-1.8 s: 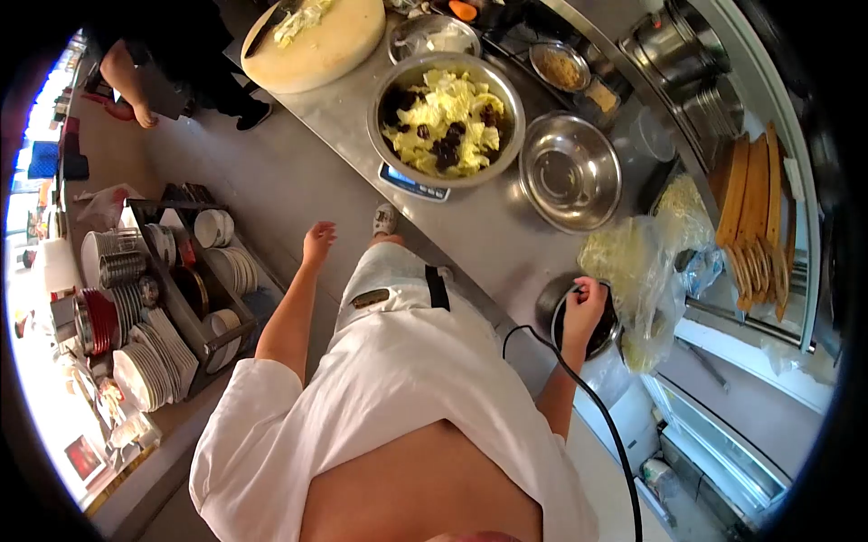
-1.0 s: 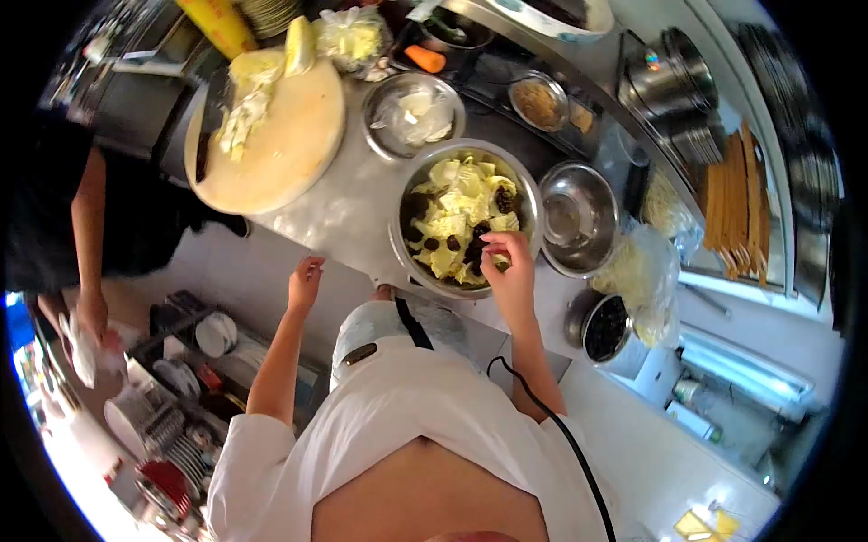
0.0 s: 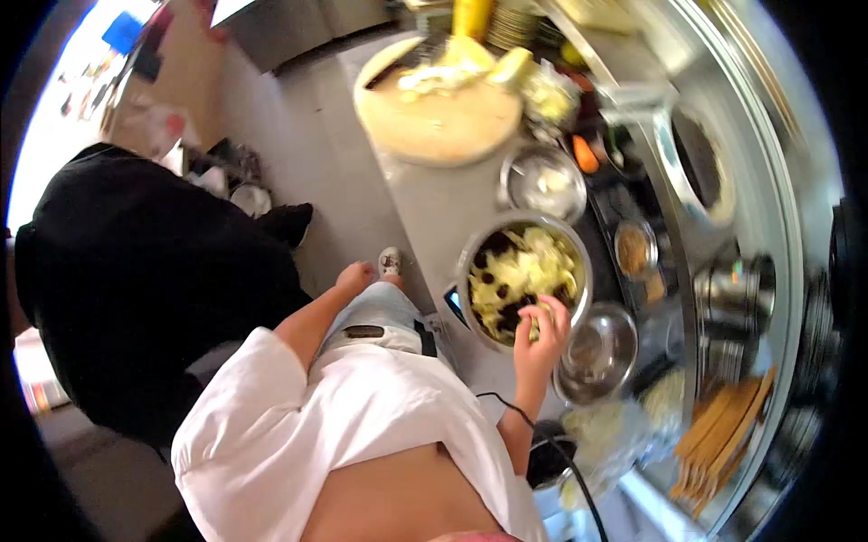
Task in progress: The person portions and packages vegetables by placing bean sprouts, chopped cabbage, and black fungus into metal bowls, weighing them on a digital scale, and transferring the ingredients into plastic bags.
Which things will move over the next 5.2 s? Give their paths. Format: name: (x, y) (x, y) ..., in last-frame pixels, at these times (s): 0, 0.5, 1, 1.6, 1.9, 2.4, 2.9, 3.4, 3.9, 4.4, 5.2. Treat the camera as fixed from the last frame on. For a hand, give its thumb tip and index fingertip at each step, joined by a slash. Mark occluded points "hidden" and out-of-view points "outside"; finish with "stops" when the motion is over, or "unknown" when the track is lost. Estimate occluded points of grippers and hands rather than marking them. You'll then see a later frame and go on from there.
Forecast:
clear plastic bag: hidden hidden hidden hidden hidden (143, 103) (178, 91) (180, 99) (167, 127) (187, 117) (317, 173)
left hand: (371, 273)/(371, 271) (317, 219)/(319, 221) (233, 167)/(236, 166) (211, 172)/(212, 170) (238, 183)/(241, 181) (229, 127)/(229, 127) (206, 114)/(206, 115) (216, 100)/(216, 101) (166, 106)/(168, 122) (214, 113)/(214, 114) (295, 167)/(325, 155)
right hand: (524, 316)/(528, 310) (375, 187)/(382, 187) (248, 85)/(257, 88) (176, 66)/(179, 66) (162, 85)/(166, 86) (142, 107)/(147, 104) (172, 96)/(168, 93) (183, 97)/(185, 96) (183, 105)/(181, 108) (180, 99)/(173, 108) (315, 176)/(321, 185)

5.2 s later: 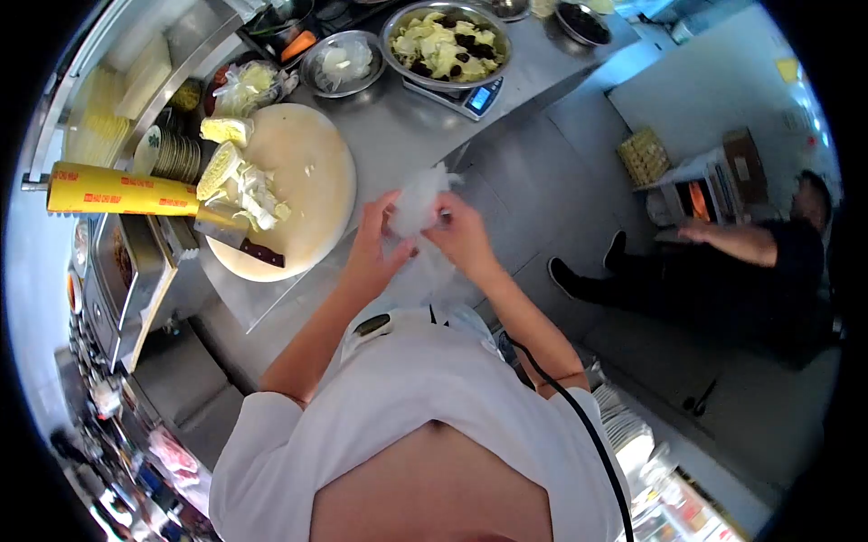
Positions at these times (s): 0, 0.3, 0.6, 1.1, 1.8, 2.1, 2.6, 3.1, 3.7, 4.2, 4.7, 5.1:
large metal mixing bowl: (446, 46) (446, 46) (446, 46) (446, 46) (446, 46) (446, 46) (446, 46) (462, 48) (476, 39) (477, 57) (453, 44) (421, 64)
clear plastic bag: (422, 217) (410, 154) (427, 92) (400, 28) (398, 5) (345, 24) (341, 48) (401, 36) (406, 29) (413, 48) (392, 50) (382, 79)
clear plastic bag: hidden hidden (502, 148) outside outside stops
left hand: (423, 246)/(402, 205) (398, 139)/(380, 145) (374, 95)/(360, 86) (361, 45)/(359, 43) (375, 45)/(341, 7) (321, 69)/(281, 81) (368, 93)/(353, 81) (428, 91)/(418, 85) (437, 82)/(432, 81) (421, 100)/(420, 104) (423, 102)/(423, 114) (421, 128)/(424, 139)
right hand: (422, 226)/(431, 214) (419, 155)/(418, 151) (499, 74)/(494, 71) outside outside outside (371, 12)/(357, 11) (431, 8)/(417, 6) outside (449, 6)/(453, 7) outside (357, 27)/(357, 27)

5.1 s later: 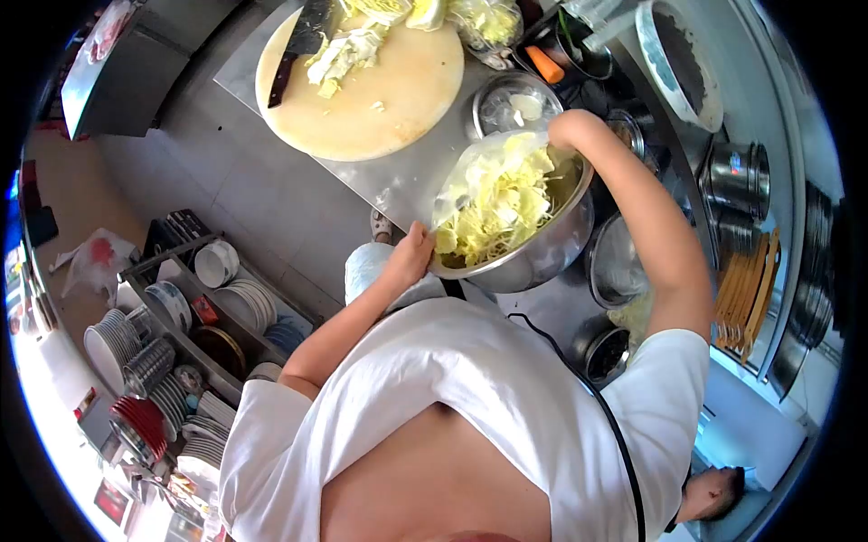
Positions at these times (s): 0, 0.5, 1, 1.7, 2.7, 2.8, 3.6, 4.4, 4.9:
large metal mixing bowl: (515, 220) (489, 199) (491, 202) (486, 195) (562, 232) stops
clear plastic bag: (491, 179) (443, 160) (436, 161) (417, 148) (434, 164) (443, 161) (459, 169) (444, 218) (474, 214)
left hand: (433, 234)/(422, 236) (405, 222)/(402, 230) (404, 223)/(402, 235) (394, 209)/(393, 221) (399, 220)/(388, 212) (405, 217)/(394, 210) (424, 235)/(427, 236) (424, 213)/(426, 173) (433, 214)/(438, 216)
right hand: (561, 140)/(563, 139) (517, 116)/(525, 113) (524, 131)/(535, 121) (527, 110)/(530, 93) (628, 200)/(625, 182) (621, 249)/(628, 238) (525, 139)/(545, 117) (459, 191)/(449, 174) (439, 228)/(447, 222)

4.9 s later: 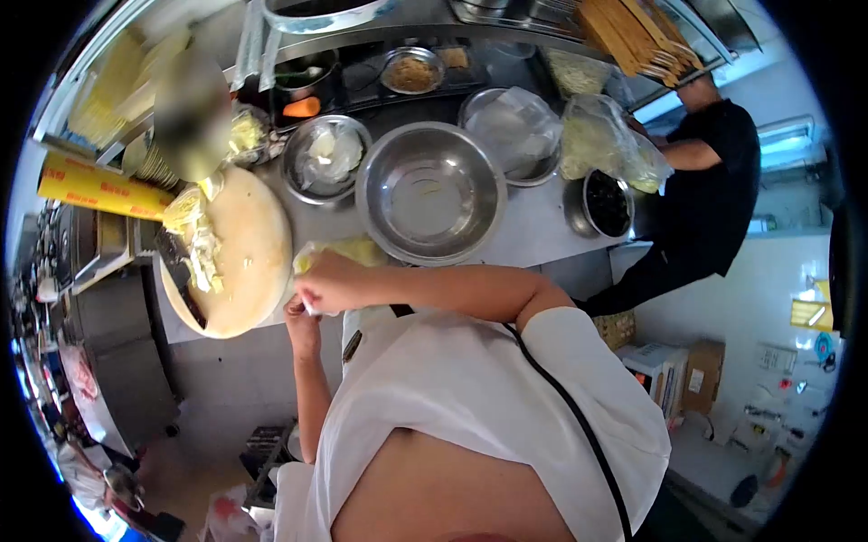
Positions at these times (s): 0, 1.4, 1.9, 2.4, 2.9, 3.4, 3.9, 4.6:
clear plastic bag: (339, 262) (304, 297) (485, 197) (675, 165) (643, 114) (622, 114) stops
clear plastic bag: (515, 130) (515, 130) (515, 130) (515, 130) (515, 130) (515, 130) (515, 130) (587, 103)
left hand: (315, 293)/(319, 290) (288, 307)/(283, 308) (585, 326)/(578, 324) (672, 190)/(684, 171) (619, 172)/(620, 158) (596, 197)/(594, 190) (594, 224)/(592, 215) (591, 233)/(581, 224)
right hand: (314, 301)/(313, 293) (289, 286)/(279, 261) (531, 270)/(531, 194) (701, 160)/(697, 155) (662, 113)/(660, 101) (656, 117)/(654, 105) (581, 129)/(584, 118) (622, 130)/(625, 120)

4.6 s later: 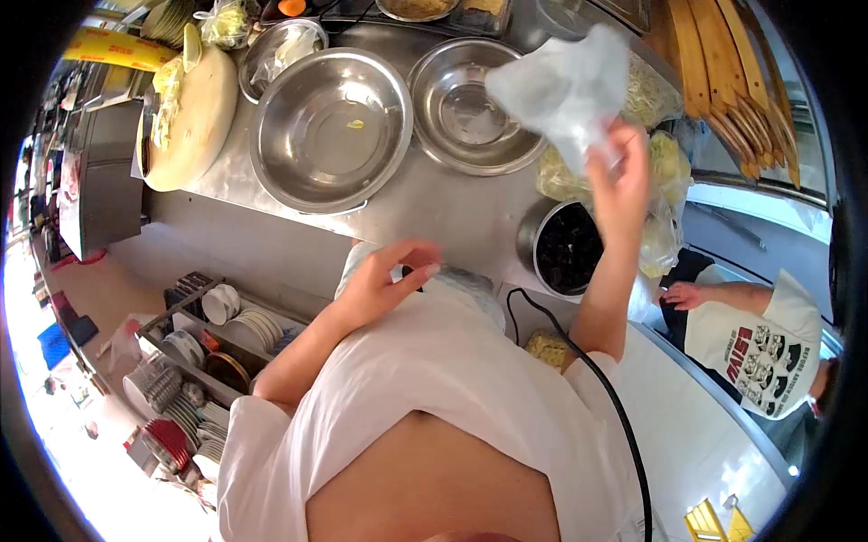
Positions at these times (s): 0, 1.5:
clear plastic bag: (566, 92) (196, 203)
left hand: (432, 269)/(436, 249) (173, 225)/(174, 228)
right hand: (588, 154)/(603, 141) (486, 95)/(493, 88)

